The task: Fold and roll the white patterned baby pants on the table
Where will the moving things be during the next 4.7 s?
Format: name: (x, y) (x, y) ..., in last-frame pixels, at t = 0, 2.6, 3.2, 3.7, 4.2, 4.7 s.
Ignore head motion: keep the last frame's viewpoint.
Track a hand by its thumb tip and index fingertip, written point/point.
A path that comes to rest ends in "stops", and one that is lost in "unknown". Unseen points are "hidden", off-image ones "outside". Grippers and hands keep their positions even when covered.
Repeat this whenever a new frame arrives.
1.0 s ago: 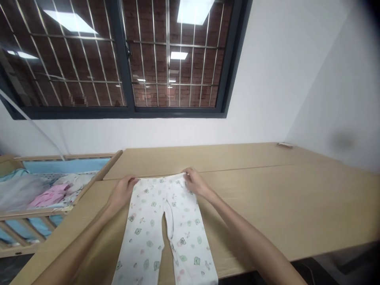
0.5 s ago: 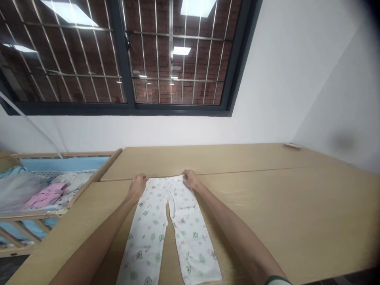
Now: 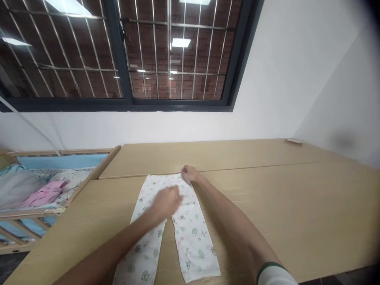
white patterned baby pants: (170, 217) (149, 223) (164, 217) (161, 217) (166, 222) (166, 198)
right hand: (185, 174)/(182, 174) (145, 194)/(141, 184) (164, 178)/(159, 170) (172, 276)/(166, 261) (184, 259)/(178, 259) (172, 177)/(170, 177)

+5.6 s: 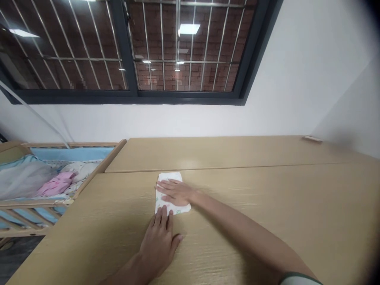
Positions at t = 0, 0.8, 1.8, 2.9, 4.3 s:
white patterned baby pants: (172, 194) (172, 189) (168, 181) (171, 175) (171, 192)
left hand: (180, 234)/(173, 213) (161, 200)/(163, 202) (168, 179)/(161, 166) (163, 179)/(167, 174) (181, 220)/(180, 202)
right hand: (162, 198)/(155, 188) (183, 214)/(178, 199) (174, 178)/(173, 167) (180, 179)/(175, 173) (171, 183)/(165, 174)

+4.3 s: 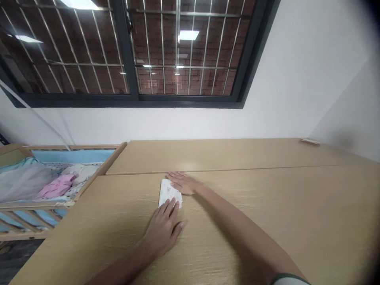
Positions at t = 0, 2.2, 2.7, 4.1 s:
white patterned baby pants: (170, 194) hidden (136, 265) (176, 217)

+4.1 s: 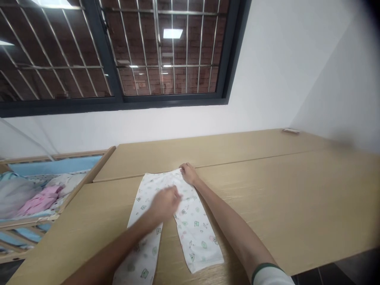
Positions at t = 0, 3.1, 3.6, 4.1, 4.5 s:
white patterned baby pants: (169, 215) (154, 216) (154, 226) (154, 227) (155, 206)
left hand: (177, 194)/(175, 196) (149, 275)/(155, 256) unknown
right hand: (182, 169)/(180, 168) (151, 176)/(146, 168) outside/(160, 281) (170, 275)/(160, 277) (161, 184)/(159, 182)

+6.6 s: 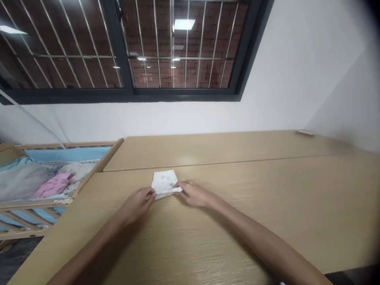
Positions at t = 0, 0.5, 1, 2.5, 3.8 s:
left hand: (156, 194)/(156, 197) (157, 176)/(154, 180) (165, 177)/(159, 166) (163, 195)/(159, 184) (181, 214)/(177, 196)
right hand: (177, 193)/(172, 190) (175, 174)/(176, 173) (167, 181)/(165, 169) (172, 176)/(172, 166) (167, 178)/(162, 171)

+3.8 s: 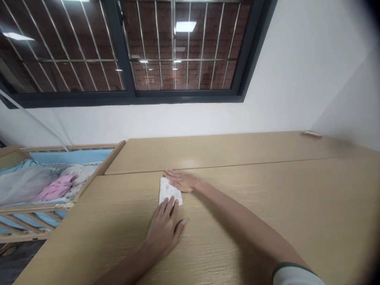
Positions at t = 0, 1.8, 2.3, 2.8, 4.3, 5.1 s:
white patterned baby pants: (170, 192) hidden outside (160, 257) (178, 207) (178, 210)

